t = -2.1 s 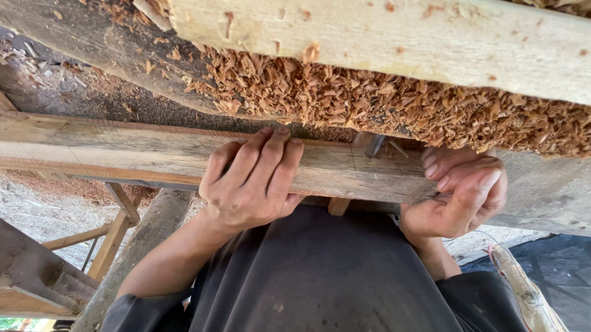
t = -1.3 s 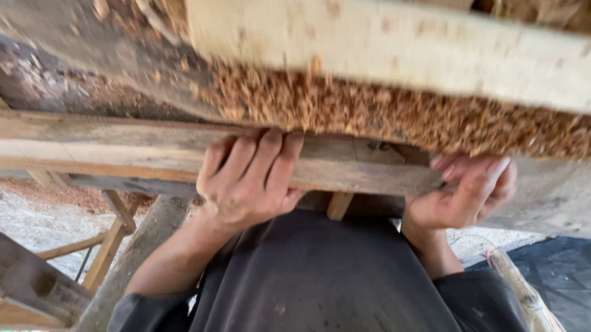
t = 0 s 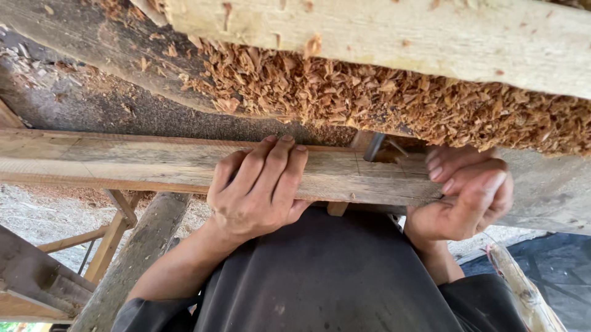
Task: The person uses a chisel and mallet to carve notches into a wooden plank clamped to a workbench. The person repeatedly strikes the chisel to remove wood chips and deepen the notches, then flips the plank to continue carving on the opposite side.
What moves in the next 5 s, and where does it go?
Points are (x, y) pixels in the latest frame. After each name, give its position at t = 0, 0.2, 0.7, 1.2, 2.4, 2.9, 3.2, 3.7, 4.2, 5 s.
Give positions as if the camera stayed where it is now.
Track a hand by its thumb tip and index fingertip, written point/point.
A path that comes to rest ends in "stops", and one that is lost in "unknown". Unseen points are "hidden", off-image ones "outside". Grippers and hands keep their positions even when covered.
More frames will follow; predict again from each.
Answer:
long wooden plank with slots: (194, 164) (191, 162) (195, 159) (194, 153) (195, 161) (197, 160) (197, 159) (201, 157) (174, 152) (162, 147)
left hand: (299, 175)/(293, 141) (303, 175)/(295, 140) (311, 177)/(298, 137) (310, 173)/(298, 134) (311, 179)/(296, 143) (306, 172)/(298, 138) (306, 168)/(296, 135) (310, 163)/(297, 126) (299, 166)/(285, 132) (305, 179)/(269, 131)
right hand: (489, 175)/(453, 185) (498, 174)/(457, 182) (502, 175)/(463, 185) (506, 180)/(479, 180) (502, 173)/(465, 181) (507, 169)/(468, 177) (512, 173)/(479, 179) (523, 186)/(540, 171) (505, 157)/(469, 164) (464, 158)/(438, 172)

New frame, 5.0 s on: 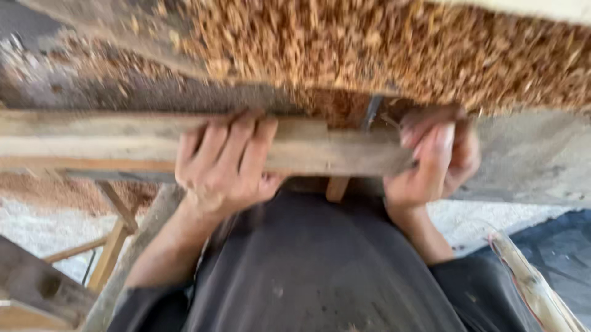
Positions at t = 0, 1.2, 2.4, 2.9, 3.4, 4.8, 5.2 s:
long wooden plank with slots: (164, 143) (186, 163) (233, 172) (282, 182) (296, 163) (293, 156) (291, 161)
left hand: (299, 170)/(263, 127) (289, 153)/(276, 123) (242, 203)/(173, 170) (275, 211)/(238, 168) (277, 177)/(270, 142) (254, 146)/(262, 123) (251, 151)/(257, 123)
right hand: (447, 141)/(425, 158) (464, 134)/(448, 127) outside/(580, 186) (386, 216)/(428, 188) (386, 179)/(408, 156) (398, 167)/(410, 151) (398, 167)/(412, 146)

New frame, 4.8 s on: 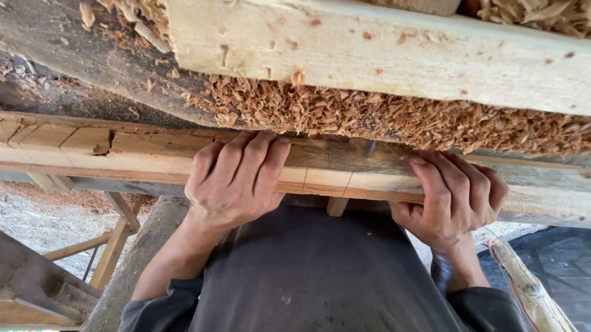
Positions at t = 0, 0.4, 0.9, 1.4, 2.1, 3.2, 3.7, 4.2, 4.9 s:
long wooden plank with slots: (305, 166) (303, 171) (305, 178) (308, 176) (309, 176) (310, 192) (312, 183) stops
left hand: (269, 159)/(277, 137) (266, 163)/(273, 138) (278, 189)/(280, 162) (273, 170)/(281, 148) (275, 166)/(281, 146) (280, 187)/(288, 160) (278, 177)/(286, 156) (281, 169)/(290, 150) (280, 167)/(293, 144)
right hand: (404, 176)/(417, 163) (404, 175)/(419, 158) (394, 192)/(416, 177) (406, 185)/(417, 170) (408, 182)/(416, 171) (410, 197)/(420, 183) (417, 189)/(420, 176) (413, 192)/(424, 177) (415, 192)/(431, 175)

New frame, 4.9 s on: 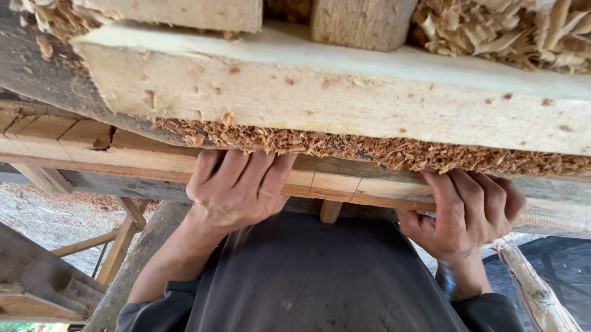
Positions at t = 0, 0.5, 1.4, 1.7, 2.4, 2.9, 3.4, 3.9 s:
left hand: (272, 161)/(284, 137) (286, 180)/(278, 153) (275, 177)/(282, 153) (278, 173)/(285, 152) (279, 171)/(284, 147) (278, 173)/(282, 144) (282, 170)/(288, 140) (281, 185)/(289, 162)
right hand: (414, 188)/(431, 170) (410, 179)/(433, 153) (421, 188)/(429, 171) (414, 189)/(431, 171) (417, 192)/(439, 171) (417, 183)/(440, 157) (436, 189)/(449, 167) (423, 196)/(438, 176)

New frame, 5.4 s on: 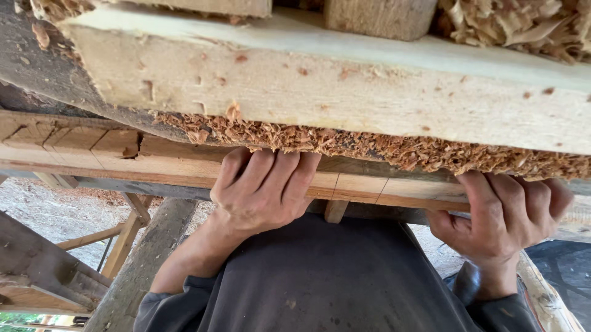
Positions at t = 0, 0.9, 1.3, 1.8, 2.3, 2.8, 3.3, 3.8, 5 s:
long wooden plank with slots: (332, 180) (318, 168) (314, 158) (319, 156) (317, 150) (321, 175) (320, 189) (305, 184) (360, 194)
left hand: (301, 164)/(310, 143) (280, 162)/(286, 139) (282, 140)/(283, 123) (290, 142)/(296, 122) (290, 156)/(292, 138) (290, 168)/(293, 169) (300, 195)/(289, 195) (288, 207)/(254, 193) (221, 178)/(195, 166)
right hand: (453, 196)/(463, 174) (427, 177)/(443, 156) (409, 179)/(441, 155) (415, 172)/(447, 142) (421, 167)/(461, 134) (388, 184)/(427, 179) (385, 203)/(415, 207) (394, 203)/(444, 179) (439, 245)/(492, 216)

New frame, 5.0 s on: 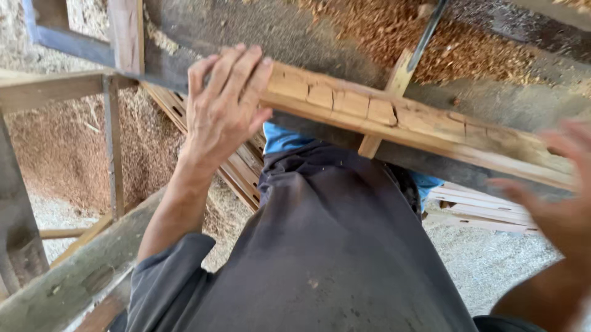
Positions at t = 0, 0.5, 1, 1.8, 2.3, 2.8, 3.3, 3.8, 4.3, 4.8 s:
long wooden plank with slots: (397, 120) (405, 97) (405, 88) (411, 83) (409, 82) (410, 82) (417, 79) (418, 83) (414, 89) (413, 86)
left hand: (267, 107)/(266, 58) (336, 100)/(335, 41) (327, 68)/(341, 45) (331, 62)/(346, 41) (331, 59)/(345, 40) (330, 56)/(344, 38) (334, 52)/(348, 34) (339, 55)/(351, 33) (332, 71)/(344, 51) (335, 59)/(347, 46)
right hand: (468, 188)/(517, 142) (426, 122)/(451, 92) (428, 117)/(453, 96) (434, 114)/(456, 95) (433, 110)/(455, 93) (432, 114)/(456, 96) (435, 106)/(460, 88) (436, 104)/(464, 82) (433, 116)/(461, 97) (437, 114)/(461, 96)

